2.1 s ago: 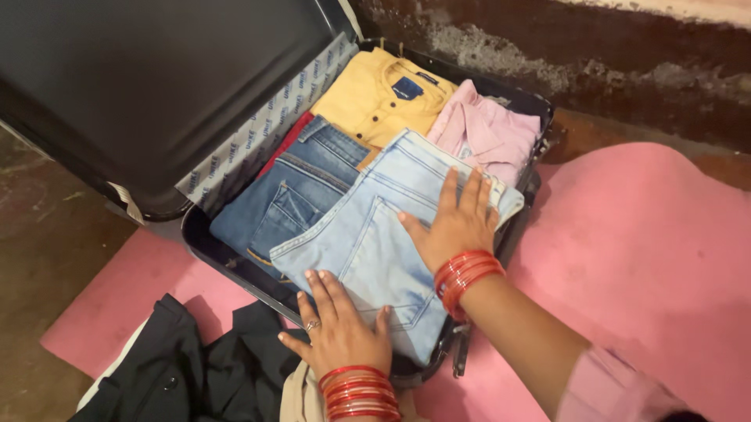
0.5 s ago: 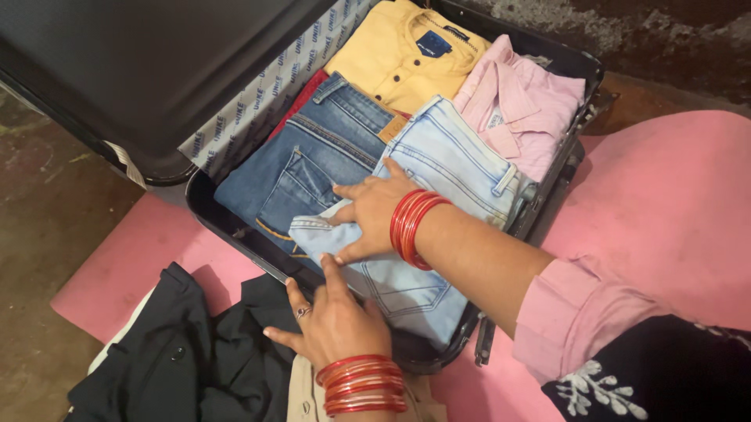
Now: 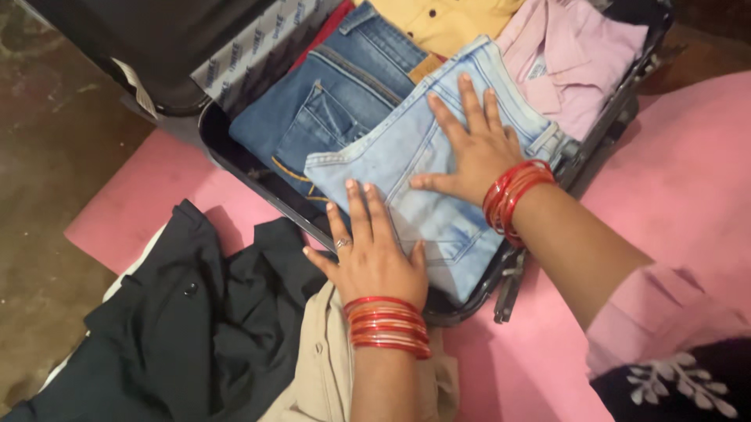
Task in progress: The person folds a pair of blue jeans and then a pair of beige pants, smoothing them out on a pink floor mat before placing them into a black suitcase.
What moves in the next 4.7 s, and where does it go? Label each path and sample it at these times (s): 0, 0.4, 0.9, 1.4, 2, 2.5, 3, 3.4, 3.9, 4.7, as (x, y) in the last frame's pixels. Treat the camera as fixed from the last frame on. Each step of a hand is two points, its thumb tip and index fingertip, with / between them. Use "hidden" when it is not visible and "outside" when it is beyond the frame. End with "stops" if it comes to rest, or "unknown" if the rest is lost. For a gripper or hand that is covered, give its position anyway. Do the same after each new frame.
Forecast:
beige pants: (319, 375) (319, 375) (319, 375) (319, 375) (310, 408) outside hidden hidden hidden hidden
left hand: (419, 248)/(364, 183) (423, 253)/(370, 189) (431, 266)/(395, 202) (448, 273)/(406, 226) outside/(312, 416) unknown
right hand: (413, 187)/(431, 96) (429, 266)/(447, 163) (435, 244)/(439, 152) (456, 280)/(443, 242) outside/(615, 413) unknown

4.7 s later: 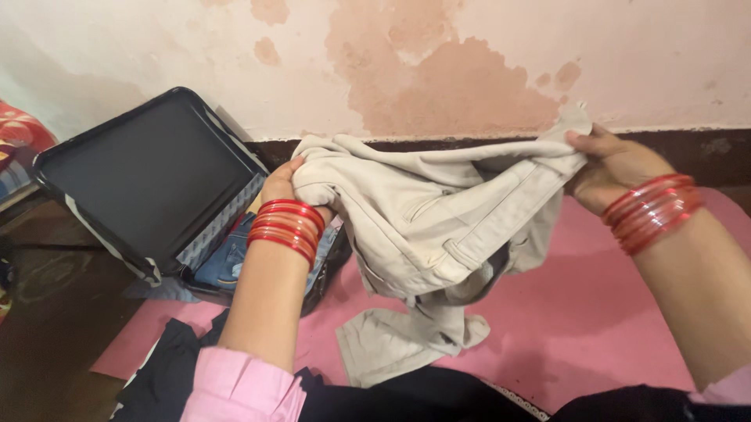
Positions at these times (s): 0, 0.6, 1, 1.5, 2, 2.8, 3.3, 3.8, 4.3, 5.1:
beige pants: (432, 229) (408, 297) (410, 258) (454, 286) (426, 249) (456, 253) (447, 236) (442, 232) (446, 234) (461, 233)
left hand: (303, 158)/(321, 152) (354, 183)/(365, 180) (339, 144)/(349, 143) (449, 173)/(424, 154) (347, 87)/(333, 84) (350, 154)/(323, 115) (329, 106)/(315, 111) (297, 97)/(292, 96) (300, 88)/(287, 99) (292, 87)/(298, 99)
right hand: (571, 138)/(567, 113) (444, 273)/(430, 247) (449, 217)/(450, 195) (448, 154)/(453, 109) (519, 211)/(520, 197) (607, 148)/(609, 128) (629, 140)/(629, 114) (615, 114)/(603, 105) (622, 95)/(603, 96) (661, 85)/(647, 87)

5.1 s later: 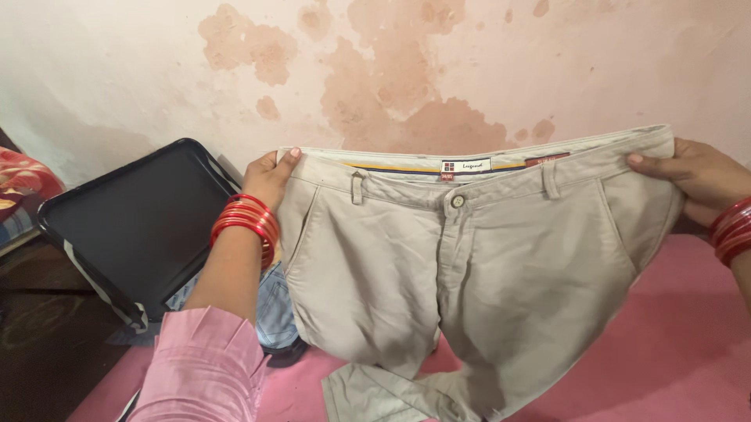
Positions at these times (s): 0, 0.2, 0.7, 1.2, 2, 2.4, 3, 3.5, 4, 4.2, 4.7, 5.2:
beige pants: (458, 287) (455, 292) (469, 299) (474, 313) (437, 292) (400, 260) (395, 234) (388, 232) (478, 196) (513, 189) (631, 254) (490, 311)
left hand: (298, 150)/(303, 159) (303, 152)/(303, 166) (333, 156)/(306, 162) (481, 161)/(470, 162) (446, 181)/(435, 157) (405, 127)/(395, 107) (403, 66)/(388, 44) (393, 63)/(380, 42) (358, 39)/(323, 12) (351, 50)/(318, 41) (469, 163)/(440, 161) (404, 274)/(384, 261)
right hand: (631, 155)/(620, 155) (634, 166)/(627, 165) (619, 182)/(618, 181) (491, 168)/(500, 160) (468, 183)/(472, 132) (459, 270)/(469, 220) (446, 266)/(450, 246) (436, 271)/(444, 269) (609, 129)/(613, 128) (633, 75)/(634, 72) outside (531, 255)/(540, 239)

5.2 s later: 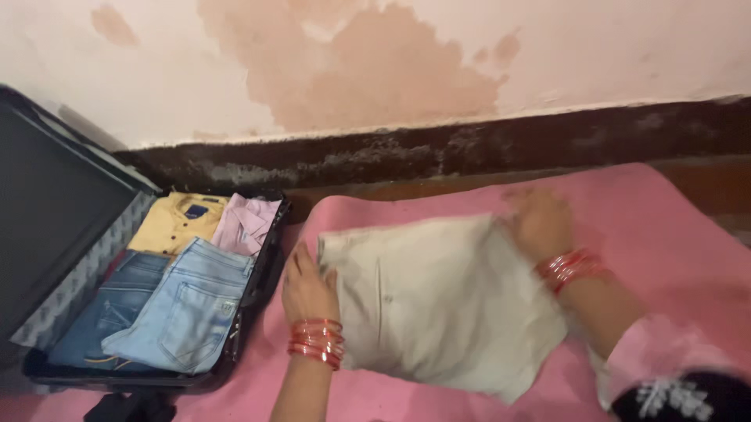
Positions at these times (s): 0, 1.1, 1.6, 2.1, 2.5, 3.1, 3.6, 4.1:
beige pants: (458, 305) (389, 287) (378, 291) (366, 289) (370, 290) (416, 282) stops
left hand: (340, 275)/(309, 260) (333, 339)/(321, 336) (324, 324)/(319, 323) (318, 309)/(323, 311) (322, 310)/(310, 308) (373, 333)/(354, 306) (379, 330)/(360, 304) (369, 335)/(352, 307)
right hand: (496, 218)/(505, 196) (375, 346)/(371, 313) (354, 306)/(357, 280) (325, 315)/(339, 282) (381, 347)/(378, 313) (409, 332)/(413, 301) (403, 298)/(416, 266) (383, 330)/(382, 297)

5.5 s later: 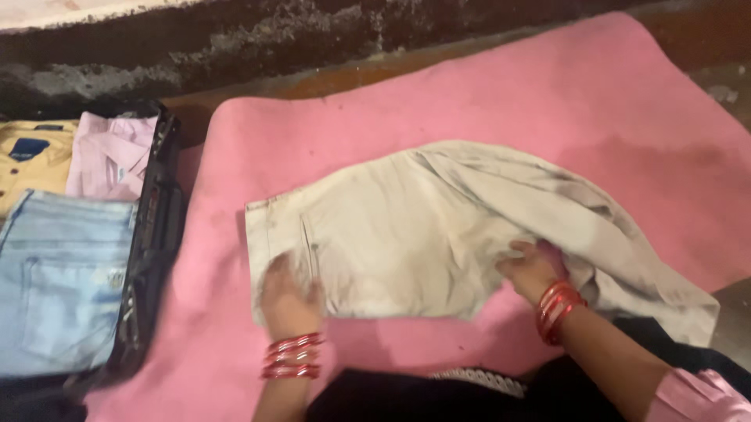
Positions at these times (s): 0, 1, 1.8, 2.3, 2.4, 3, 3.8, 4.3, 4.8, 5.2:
beige pants: (464, 229) (592, 229) (489, 330) (480, 305) (471, 313) (467, 302) (534, 358) (534, 305) (488, 273) (575, 263)
left hand: (317, 280)/(287, 255) (443, 240)/(450, 228) (444, 338)/(441, 294) (416, 249)/(416, 236) (378, 240)/(374, 239) (387, 291)/(388, 268) (409, 307)/(396, 298) (444, 245)/(441, 234) (536, 227)/(525, 204) (568, 202)/(565, 187)
right hand: (498, 263)/(510, 247) (539, 213)/(541, 210) (556, 252)/(564, 237) (571, 235)/(563, 224) (592, 229)/(583, 220) (574, 243)/(606, 226) (578, 292)/(549, 281) (597, 256)/(601, 245) (584, 258)/(575, 245) (604, 212)/(598, 198)

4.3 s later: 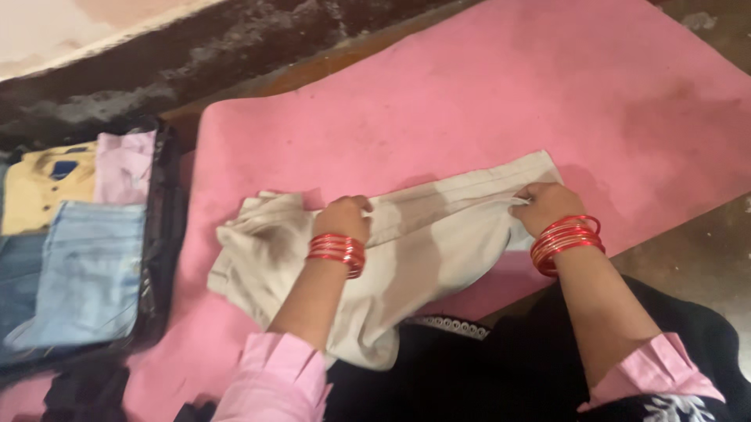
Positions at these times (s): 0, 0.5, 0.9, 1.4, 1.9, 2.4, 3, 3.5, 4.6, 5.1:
beige pants: (381, 258) (365, 264) (341, 249) (340, 276) (340, 316) (340, 322) (345, 324) (334, 324) (296, 253) (296, 269)
left hand: (368, 219)/(367, 209) (477, 191)/(466, 170) (462, 166)/(468, 152) (355, 175)/(353, 162) (332, 202)/(339, 194) (339, 208)/(358, 220) (351, 217)/(360, 231) (360, 242)/(345, 205) (239, 212)/(223, 179) (243, 215)/(236, 204)
right hand: (512, 211)/(521, 200) (509, 214)/(503, 203) (485, 171)/(476, 160) (397, 178)/(380, 157) (355, 226)/(341, 203) (360, 234)/(372, 209) (367, 247)/(359, 176) (384, 193)/(387, 153) (534, 115)/(526, 76) (517, 136)/(510, 109)

